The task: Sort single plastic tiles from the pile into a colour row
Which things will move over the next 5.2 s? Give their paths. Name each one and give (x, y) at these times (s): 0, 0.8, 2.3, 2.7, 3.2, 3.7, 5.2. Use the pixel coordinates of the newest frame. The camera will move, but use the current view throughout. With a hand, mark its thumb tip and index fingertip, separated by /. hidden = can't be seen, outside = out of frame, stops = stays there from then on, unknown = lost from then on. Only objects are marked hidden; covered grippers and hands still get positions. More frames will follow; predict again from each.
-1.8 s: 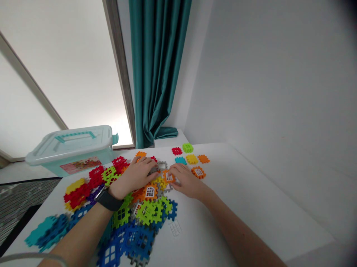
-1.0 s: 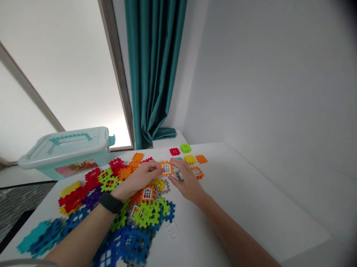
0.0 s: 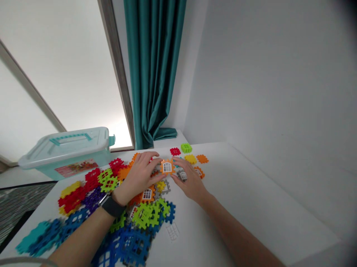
orange tile with white window: (167, 167) (168, 171) (169, 168) (175, 167) (199, 170) stops
left hand: (164, 174)/(162, 162) (166, 175)/(166, 170) (169, 177)/(164, 166) (170, 181)/(166, 169) (169, 187)/(169, 181) (168, 187)/(168, 181) (137, 180)/(137, 175)
right hand: (174, 175)/(171, 164) (175, 174)/(170, 172) (175, 177)/(171, 170) (180, 173)/(178, 168) (206, 175)/(201, 171) (202, 176)/(198, 172) (149, 188)/(144, 185)

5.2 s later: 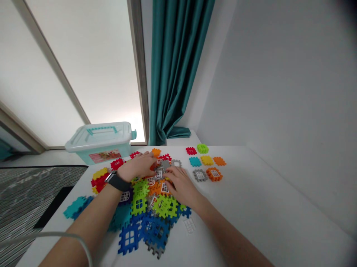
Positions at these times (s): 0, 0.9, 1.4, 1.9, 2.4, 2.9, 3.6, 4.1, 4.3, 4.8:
grey tile with white window: (159, 174) (160, 172) (176, 165) (181, 165) (178, 160) (180, 166) (183, 164) stops
left hand: (155, 174)/(155, 169) (156, 168)/(156, 167) (173, 169)/(173, 160) (174, 171)/(177, 159) (171, 166)/(174, 154) (175, 172)/(178, 162) (179, 173)/(180, 157) (176, 169)/(175, 157) stops
right hand: (167, 182)/(162, 179) (170, 177)/(166, 168) (179, 167)/(179, 161) (184, 165)/(182, 160) (188, 169)/(182, 159) (188, 169)/(180, 165) (185, 164)/(183, 158) (182, 172)/(182, 158) (184, 170)/(181, 160) (185, 170)/(181, 163)

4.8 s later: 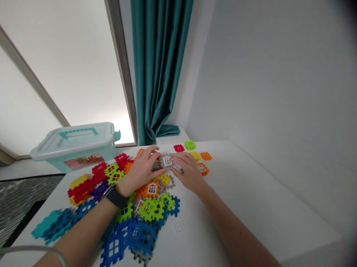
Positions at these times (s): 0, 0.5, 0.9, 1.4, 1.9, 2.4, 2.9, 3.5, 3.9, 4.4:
grey tile with white window: (167, 161) (175, 161) (186, 168) stops
left hand: (164, 169)/(162, 157) (166, 170)/(166, 159) (172, 186)/(176, 178) (180, 178)/(177, 169) (185, 177)/(180, 169) (182, 175)/(179, 169) (181, 175)/(179, 170) (181, 176)/(178, 172) stops
right hand: (171, 168)/(168, 161) (179, 169)/(176, 163) (192, 174)/(189, 169) (191, 175)/(189, 171) (191, 175)/(189, 171) (192, 176)/(190, 172) (192, 176)/(192, 174) (193, 177)/(191, 174) (195, 176)/(193, 171) (199, 176)/(199, 168)

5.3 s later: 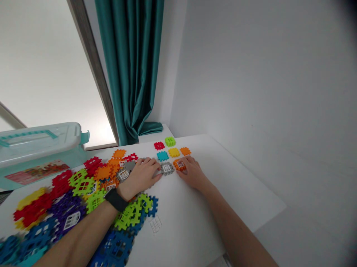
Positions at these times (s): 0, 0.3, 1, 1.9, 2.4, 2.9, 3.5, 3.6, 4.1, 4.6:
left hand: (161, 174)/(159, 172) (161, 174)/(159, 171) (160, 174)/(159, 171) (161, 174)/(160, 174) (161, 174)/(160, 175) (161, 174)/(160, 175) (160, 173)/(159, 174) (160, 173)/(159, 173) (154, 167)/(154, 166) (130, 171)/(130, 172)
right hand: (179, 171)/(178, 166) (180, 170)/(179, 165) (176, 172)/(173, 170) (176, 172)/(173, 172) (177, 170)/(174, 170) (176, 171)/(175, 173) (177, 171)/(175, 170) (176, 171)/(173, 169) (168, 174)/(164, 173) (151, 184)/(148, 184)

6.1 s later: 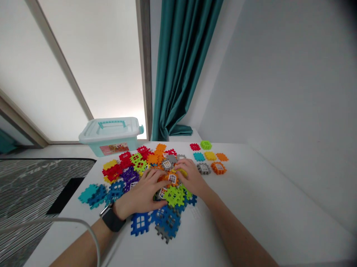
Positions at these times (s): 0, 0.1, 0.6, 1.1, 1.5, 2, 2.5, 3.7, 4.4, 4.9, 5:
lime green four-pane tile: (173, 196) (173, 196) (168, 182) (163, 174) (163, 174) (163, 177) (165, 172) (164, 173) (164, 172) (164, 171) (166, 175)
left hand: (166, 204)/(175, 186) (166, 204)/(175, 187) (162, 192)/(164, 179) (158, 182)/(157, 171) (158, 182)/(157, 170) (157, 184)/(157, 171) (158, 179)/(157, 170) (157, 181)/(158, 169) (159, 179)/(159, 167) (161, 180)/(161, 170) (161, 180)/(162, 175)
right hand: (179, 172)/(174, 172) (178, 173)/(173, 173) (177, 173)/(172, 174) (170, 183)/(164, 168) (171, 182)/(165, 165) (170, 184)/(164, 168) (170, 181)/(167, 166) (172, 179)/(169, 169) (171, 179)/(165, 172) (174, 176)/(167, 173) (174, 175)/(168, 174)

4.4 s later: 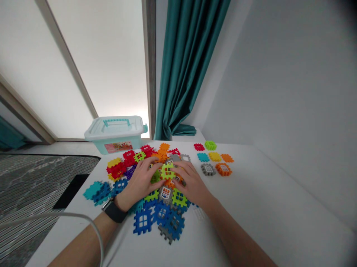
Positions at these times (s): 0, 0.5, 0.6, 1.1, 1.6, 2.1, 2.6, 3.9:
left hand: (162, 179)/(163, 166) (165, 180)/(165, 170) (165, 180)/(166, 175) (162, 171)/(162, 178) (161, 170)/(160, 178) (163, 171)/(163, 177) (163, 175)/(165, 176) (164, 179)/(163, 167)
right hand: (175, 179)/(168, 172) (178, 176)/(171, 173) (178, 175)/(172, 174) (178, 170)/(173, 171) (176, 174)/(174, 175) (177, 172)/(175, 172) (178, 173)/(174, 173) (175, 177)/(172, 172)

